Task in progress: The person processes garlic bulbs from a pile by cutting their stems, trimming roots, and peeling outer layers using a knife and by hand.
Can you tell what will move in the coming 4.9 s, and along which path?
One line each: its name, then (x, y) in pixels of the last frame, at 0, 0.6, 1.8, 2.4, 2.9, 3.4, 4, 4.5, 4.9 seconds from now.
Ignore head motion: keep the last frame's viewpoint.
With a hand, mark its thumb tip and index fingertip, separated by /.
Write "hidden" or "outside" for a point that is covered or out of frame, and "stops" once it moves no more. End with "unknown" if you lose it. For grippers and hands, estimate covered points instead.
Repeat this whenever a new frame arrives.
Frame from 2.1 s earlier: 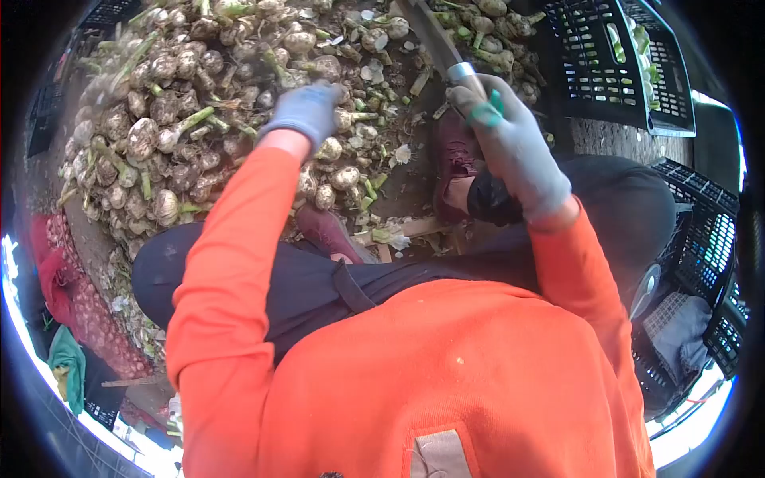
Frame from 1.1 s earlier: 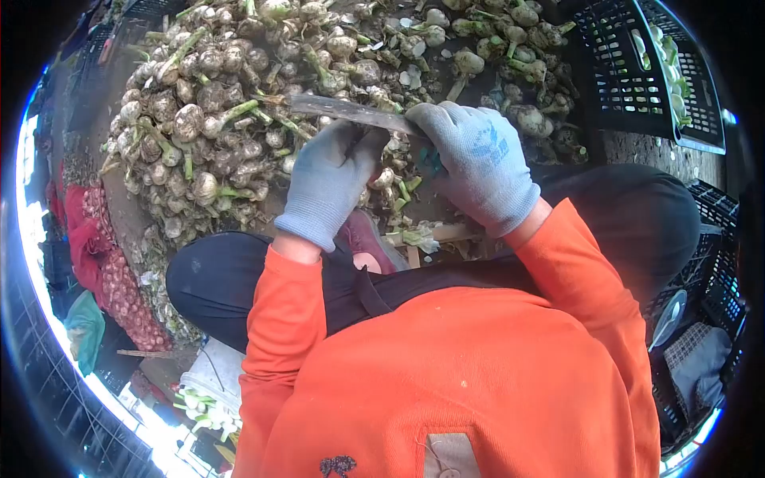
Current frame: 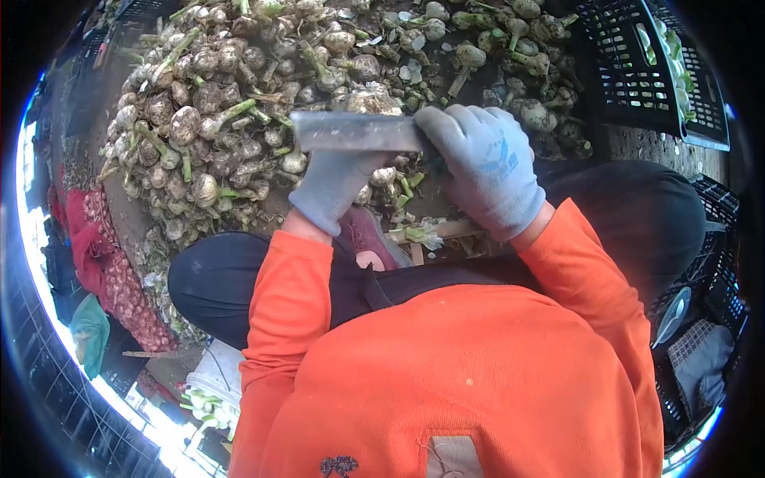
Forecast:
cleaver knife with wooden handle: (371, 133) (421, 68) (593, 51) (575, 69) (416, 79) (370, 172) (433, 87) (405, 63) (512, 46)
garlic bulb with stem: (371, 105) (371, 132) (483, 24) hidden hidden hidden hidden hidden hidden
garlic bulb with stem: (370, 151) (370, 151) (370, 151) (373, 147) (403, 100) (377, 137) (347, 143) (336, 130) (348, 125)
left hand: (396, 148)/(388, 112) (416, 158)/(388, 115) (433, 78)/(410, 59) (367, 152)/(359, 134) (393, 140)/(414, 107) (404, 168)/(381, 120) (388, 161)/(361, 119) (350, 127)/(343, 110) (363, 103)/(372, 99)
right hand: (444, 153)/(424, 119) (466, 95)/(461, 74) (575, 105)/(580, 92) (556, 92)/(554, 68) (470, 121)/(470, 100) (438, 173)/(427, 153) (460, 112)/(461, 94) (429, 123)/(432, 103) (502, 89)/(497, 75)

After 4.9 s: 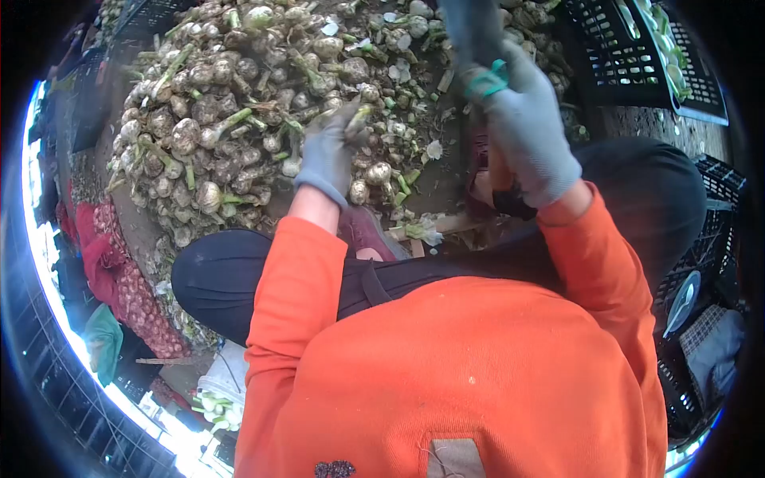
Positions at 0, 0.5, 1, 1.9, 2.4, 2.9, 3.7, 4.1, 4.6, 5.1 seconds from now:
cleaver knife with wooden handle: (473, 30) (507, 49) (457, 44) (391, 93) (357, 103) (341, 164) (400, 66) (398, 54) (497, 18) (633, 50)
garlic bulb with stem: hidden hidden (292, 154) (351, 93) (354, 125) (345, 135) (322, 151) (336, 143) (331, 141) (463, 44)
left hand: (347, 104)/(357, 99) (345, 165)/(332, 147) (299, 149)/(289, 151) (311, 114)/(315, 101) (388, 137)/(378, 116) (354, 169)/(355, 134) (304, 135)/(326, 157) (322, 119)/(345, 126) (357, 140)/(336, 125) (404, 102)/(387, 99)
right hand: (468, 73)/(463, 61) (502, 46)/(490, 36) (458, 84)/(452, 68) (407, 134)/(410, 123) (410, 140)/(409, 118) (411, 163)/(392, 139) (434, 102)/(432, 85) (441, 99)/(441, 82) (487, 61)/(493, 33) (614, 59)/(608, 41)

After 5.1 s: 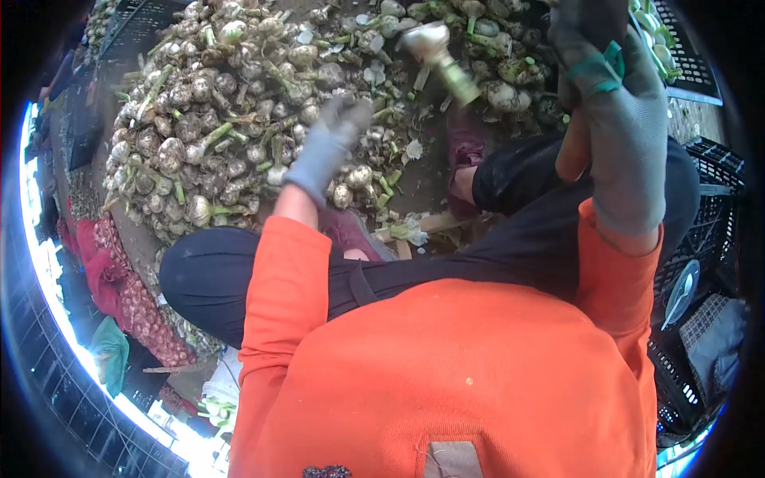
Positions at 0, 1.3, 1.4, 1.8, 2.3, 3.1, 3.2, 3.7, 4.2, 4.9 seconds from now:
cleaver knife with wooden handle: (594, 24) (334, 98) (331, 93) (313, 129) (306, 193) (530, 11) (539, 11) (480, 10) (294, 160) (339, 93)
garlic bulb with stem: (359, 177) (280, 182) (274, 163) (290, 150) (309, 160) (471, 47) hidden hidden hidden hidden
garlic bulb with stem: hidden hidden hidden hidden hidden hidden hidden (338, 94) (301, 140) (285, 171)
left hand: (368, 108)/(357, 104) (270, 170)/(285, 163) (280, 166)/(286, 151) (316, 157)/(299, 138) (339, 203)/(308, 154) (372, 96)/(359, 92) (358, 101)/(334, 94) (348, 97)/(328, 90) (326, 163)/(318, 147) (298, 173)/(299, 152)
right hand: (569, 36)/(566, 18) (371, 137)/(369, 119) (363, 132)/(363, 117) (364, 150)/(348, 129) (363, 178)/(343, 157) (498, 50)/(500, 33) (507, 42)/(510, 29) (459, 46)/(463, 26) (366, 165)/(345, 141) (376, 118)/(372, 107)

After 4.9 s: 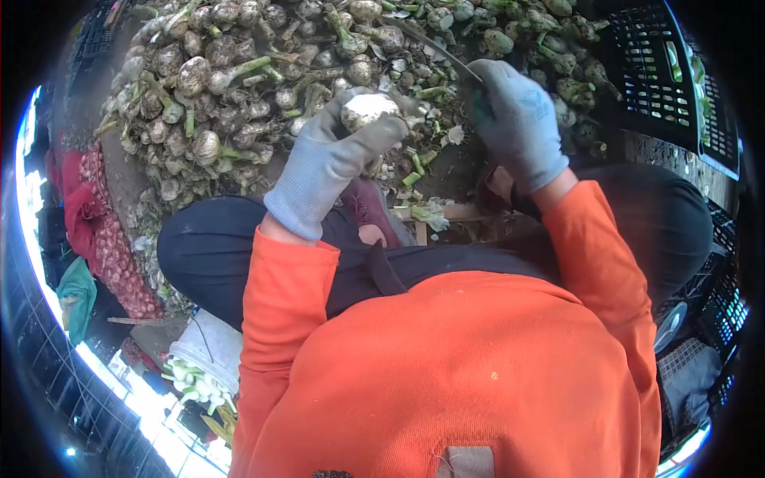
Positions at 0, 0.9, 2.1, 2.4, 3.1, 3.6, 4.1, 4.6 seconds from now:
cleaver knife with wooden handle: (442, 53) (457, 59) (519, 40) (518, 30) (460, 83) (394, 143) (375, 157) (445, 78)
garlic bulb with stem: hidden hidden (405, 111) (372, 61) (384, 118) (385, 118) (387, 121) (372, 142)
left hand: (397, 117)/(383, 97) (362, 84)/(377, 84) (395, 108)/(400, 106) (333, 56)/(369, 48) (418, 133)/(391, 104) (416, 162)/(430, 147) (414, 168)/(384, 119) (384, 187)/(389, 131)
right hand: (473, 91)/(474, 79) (468, 112)/(476, 96) (511, 84)/(503, 68) (518, 98)/(509, 65) (499, 124)/(504, 114) (479, 161)/(461, 129) (452, 166)/(434, 135) (469, 104)/(470, 87)

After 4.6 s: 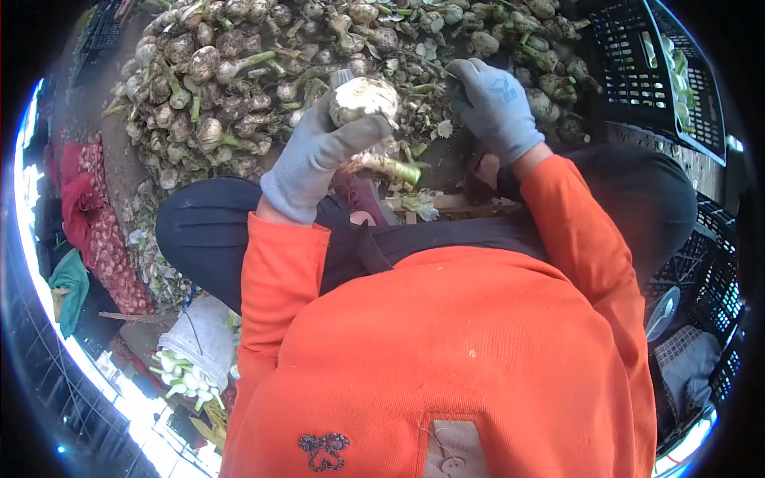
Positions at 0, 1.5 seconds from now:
cleaver knife with wooden handle: (430, 65) (597, 64)
left hand: (373, 129)/(380, 101) (374, 64)/(351, 54)
right hand: (453, 87)/(453, 72) (586, 56)/(575, 54)

